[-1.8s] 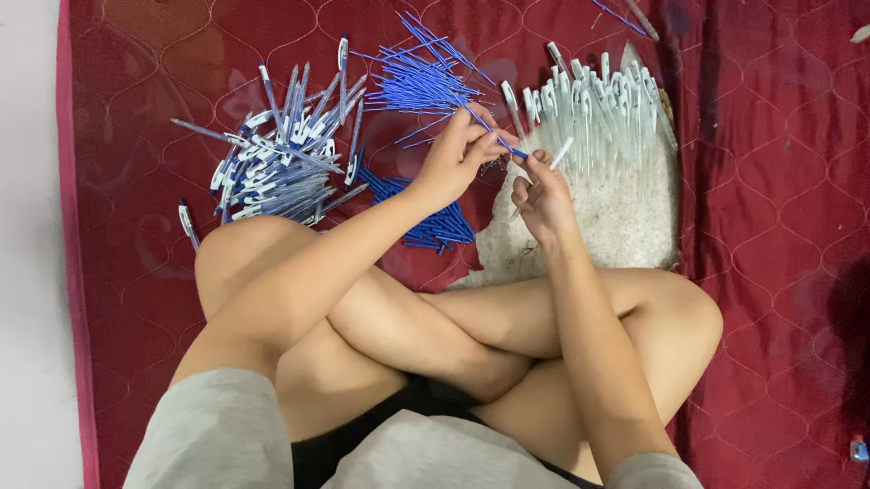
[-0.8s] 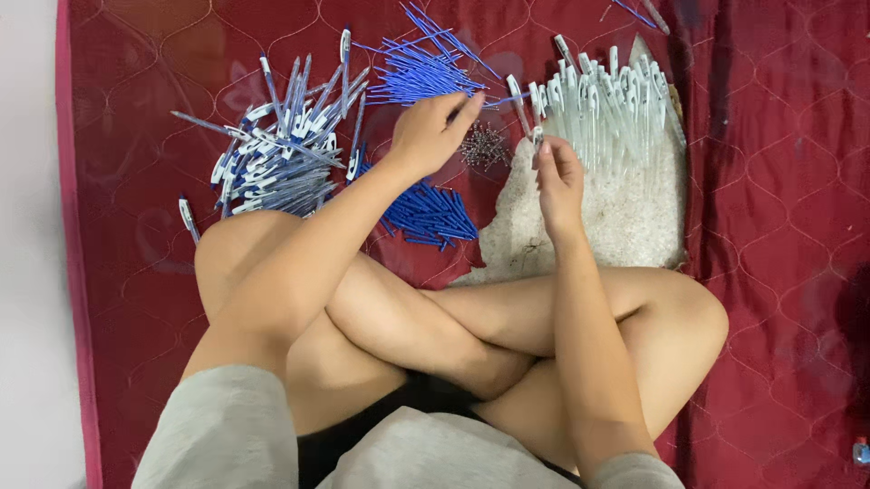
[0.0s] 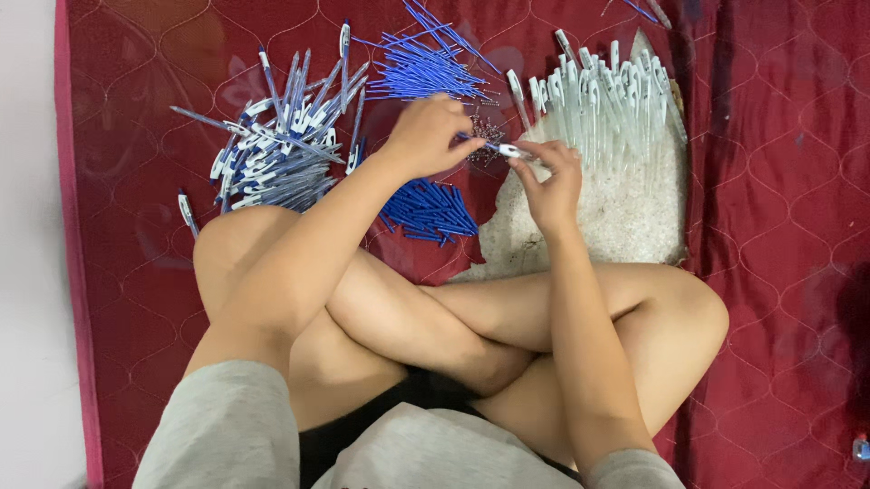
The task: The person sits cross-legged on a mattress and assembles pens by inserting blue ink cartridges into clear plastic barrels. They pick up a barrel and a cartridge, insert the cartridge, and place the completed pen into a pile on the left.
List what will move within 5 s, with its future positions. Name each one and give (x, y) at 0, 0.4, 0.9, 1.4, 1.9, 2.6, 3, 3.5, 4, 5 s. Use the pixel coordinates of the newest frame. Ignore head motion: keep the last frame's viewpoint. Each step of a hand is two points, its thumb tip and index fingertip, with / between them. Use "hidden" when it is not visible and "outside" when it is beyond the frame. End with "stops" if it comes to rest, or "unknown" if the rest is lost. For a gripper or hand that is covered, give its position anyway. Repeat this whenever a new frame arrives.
clear pen barrel with white clip: (525, 155) (516, 163) (515, 166) (510, 171) (525, 158) (512, 168) (508, 170) (520, 164) (518, 166) hidden
dark blue pen end plug: (465, 137) (473, 150) (479, 147) (485, 144) (491, 140) hidden hidden hidden hidden hidden
left hand: (480, 145)/(467, 143) (483, 158)/(481, 143) (496, 144)/(500, 132) (486, 157)/(500, 138) (488, 155)/(484, 142) (496, 152)/(470, 174) (492, 150)/(468, 179) (490, 150)/(479, 165) (491, 149)/(472, 176) (268, 131)/(249, 120)
right hand: (505, 159)/(512, 144) (496, 166)/(502, 150) (495, 169)/(507, 155) (486, 174)/(495, 162) (504, 161)/(517, 150) (494, 170)/(504, 158) (492, 172)/(500, 162) (500, 166)/(513, 154) (497, 168)/(509, 156) (521, 164)/(542, 136)

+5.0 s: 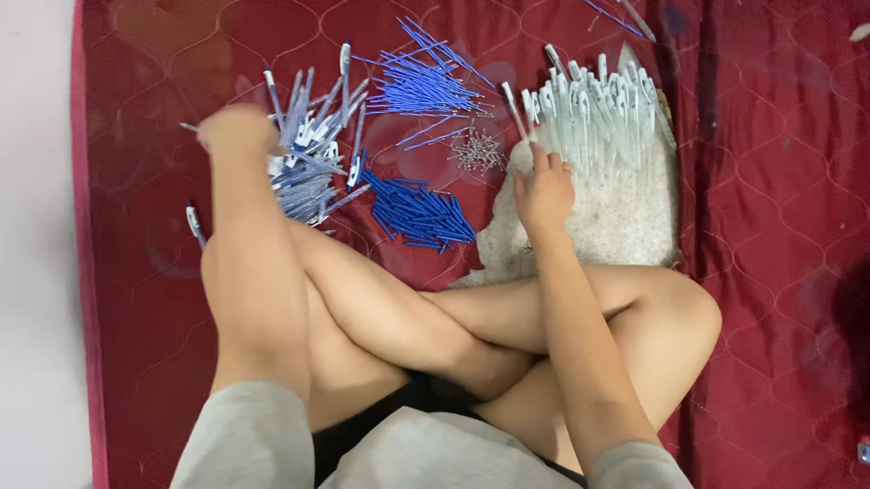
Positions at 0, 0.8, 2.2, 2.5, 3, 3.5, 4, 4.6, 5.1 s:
clear pen barrel with white clip: (514, 110) (508, 116) (498, 144) (487, 142) (495, 153) (505, 155) (515, 157) (510, 163) (488, 186)
blue ink cartridge: hidden hidden hidden hidden (443, 136) (440, 137) (463, 138) (465, 146) (464, 161)
left hand: (272, 143)/(255, 133) (459, 196)/(456, 185) (465, 141)/(462, 129) (466, 125)/(460, 117) (435, 137)/(426, 132) (420, 147)/(417, 131) (434, 137)/(431, 132) (445, 139)/(442, 134) (472, 180)/(461, 159)
right hand: (515, 171)/(534, 144) (535, 145)/(538, 143) (538, 143)/(534, 141) (504, 157)/(506, 149) (490, 166)/(491, 155) (504, 160)/(501, 152) (511, 159)/(510, 148) (499, 166)/(500, 154) (477, 181)/(468, 162)

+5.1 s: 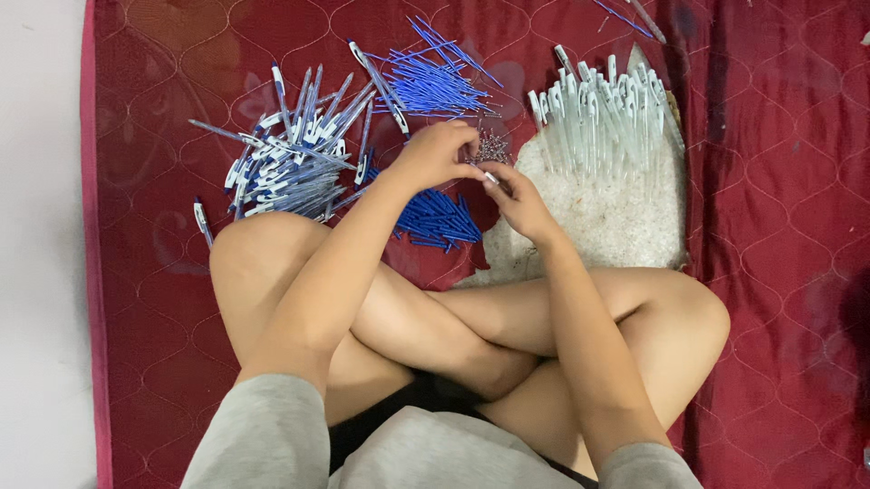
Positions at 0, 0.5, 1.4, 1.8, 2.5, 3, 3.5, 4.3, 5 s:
dark blue pen end plug: hidden (449, 180) (470, 169) (479, 176) (475, 171) hidden hidden hidden hidden
clear pen barrel with white clip: hidden hidden hidden (537, 114) (537, 114) (537, 114) (537, 114) (537, 114) (516, 142)
left hand: (481, 179)/(470, 158) (444, 187)/(445, 177) (463, 173)/(463, 168) (475, 181)/(480, 175) (465, 176)/(472, 177) (477, 186)/(468, 179) (488, 162)/(466, 188) (293, 127)/(262, 113) (441, 148)/(440, 145)
right hand: (486, 180)/(476, 161) (486, 184)/(473, 174) (487, 182)/(474, 169) (486, 185)/(492, 169) (490, 183)/(496, 163) (488, 186)/(492, 169) (486, 183)/(491, 169) (528, 164)/(539, 141) (531, 173)/(529, 158)

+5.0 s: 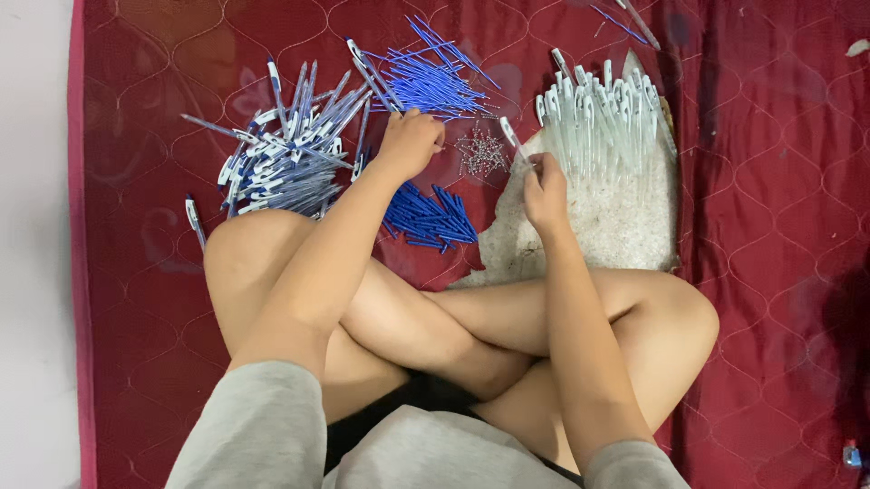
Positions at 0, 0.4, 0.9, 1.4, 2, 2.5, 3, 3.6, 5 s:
clear pen barrel with white clip: (517, 144) (491, 153) (492, 155) (487, 170) (526, 156) (531, 153) (562, 151) (568, 150) (533, 151)
blue ink cartridge: hidden hidden hidden hidden (438, 125) (494, 172) (514, 179) (513, 180) (490, 127)
dark blue pen end plug: hidden hidden hidden hidden hidden hidden hidden (485, 191) (447, 117)
left hand: (440, 148)/(439, 146) (462, 138)/(468, 128) (466, 140)/(474, 136) (469, 155)/(470, 151) (424, 135)/(423, 117) (480, 179)/(476, 177) (457, 210)/(458, 202) (477, 197)/(480, 188) (466, 121)/(466, 124)
right hand: (530, 175)/(528, 160) (503, 163)/(493, 166) (502, 164)/(495, 159) (491, 175)/(482, 166) (504, 161)/(509, 170) (499, 164)/(502, 161) (548, 142)/(530, 164) (552, 140)/(536, 162) (530, 151)/(525, 140)

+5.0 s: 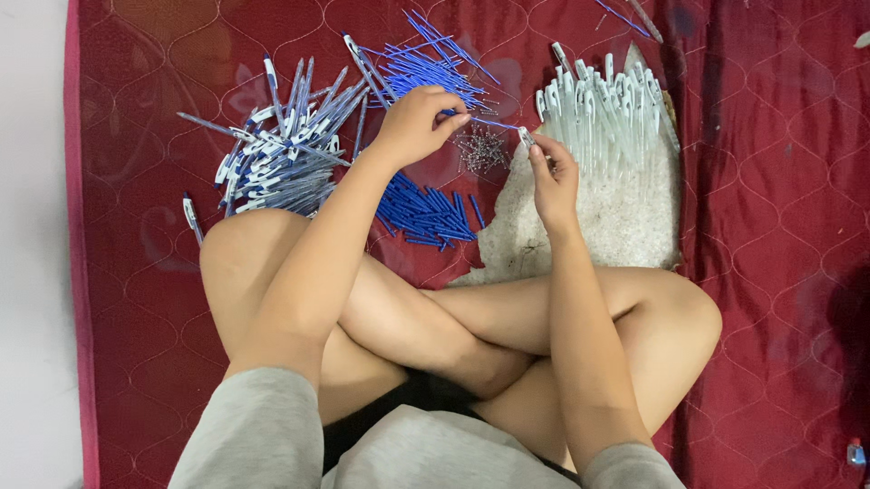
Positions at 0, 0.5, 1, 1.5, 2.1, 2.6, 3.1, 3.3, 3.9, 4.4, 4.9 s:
clear pen barrel with white clip: (534, 147) (517, 157) (509, 161) (505, 167) (514, 164) (402, 93) hidden hidden hidden hidden hidden
dark blue pen end plug: (447, 113) (488, 145) (476, 151) (473, 161) hidden hidden hidden hidden hidden hidden hidden
clear pen barrel with white clip: hidden hidden (544, 115) (544, 115) (544, 115) (544, 115) (544, 115) (534, 130) (502, 150) (490, 159) (479, 164)
left hand: (467, 116)/(466, 120) (482, 144)/(490, 145) (483, 163)/(469, 158) (477, 170)/(473, 163) (492, 153)/(477, 178) (365, 116)/(366, 112) (336, 109)/(309, 100) (449, 145)/(443, 135) (460, 164)/(454, 158) (472, 145)/(475, 143) (480, 137)/(481, 128)
right hand: (531, 146)/(527, 135) (504, 159)/(511, 144) (499, 167)/(506, 154) (497, 170)/(503, 160) (501, 166)/(509, 160) (523, 167)/(541, 138) (538, 164)/(549, 160) (536, 170)/(548, 171) (521, 163)/(513, 162) (513, 163)/(507, 163) (505, 167)/(495, 165)

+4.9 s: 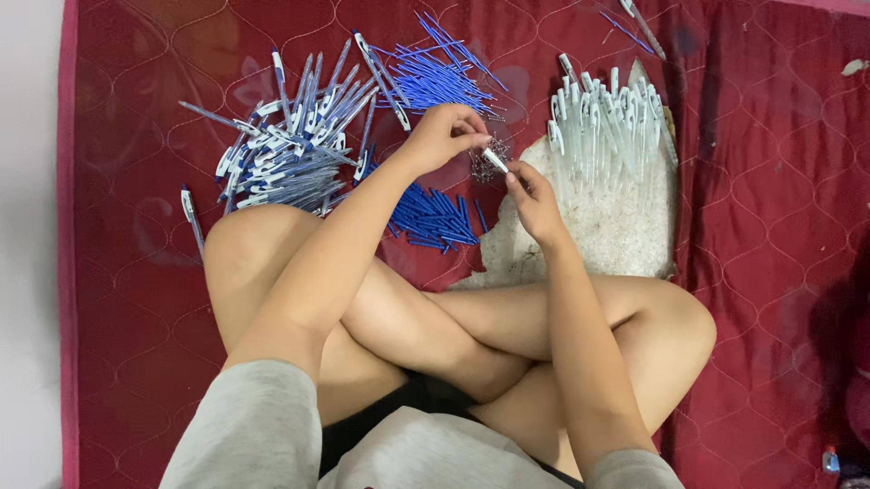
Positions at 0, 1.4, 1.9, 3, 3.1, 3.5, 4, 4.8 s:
clear pen barrel with white clip: (503, 168) (489, 192) (548, 152) (565, 150) (557, 145) (557, 141) (544, 157) (544, 163)
blue ink cartridge: hidden (473, 101) (502, 120) (495, 121) (505, 130) (521, 93) (503, 130) (502, 138)
dark blue pen end plug: (483, 216) (478, 209) hidden (522, 151) (518, 156) hidden hidden hidden
left hand: (489, 141)/(490, 133) (468, 117)/(468, 118) (513, 136)/(512, 128) (518, 136)/(514, 128) (520, 142)/(518, 133) (500, 119)/(508, 127) (493, 128)/(465, 141) (494, 128)/(466, 136)
right hand: (511, 173)/(500, 170) (478, 213)/(482, 208) (500, 176)/(507, 169) (533, 157)/(535, 165) (526, 163)/(530, 170) (553, 147)/(529, 151) (527, 160)/(533, 147) (530, 167)/(537, 150)

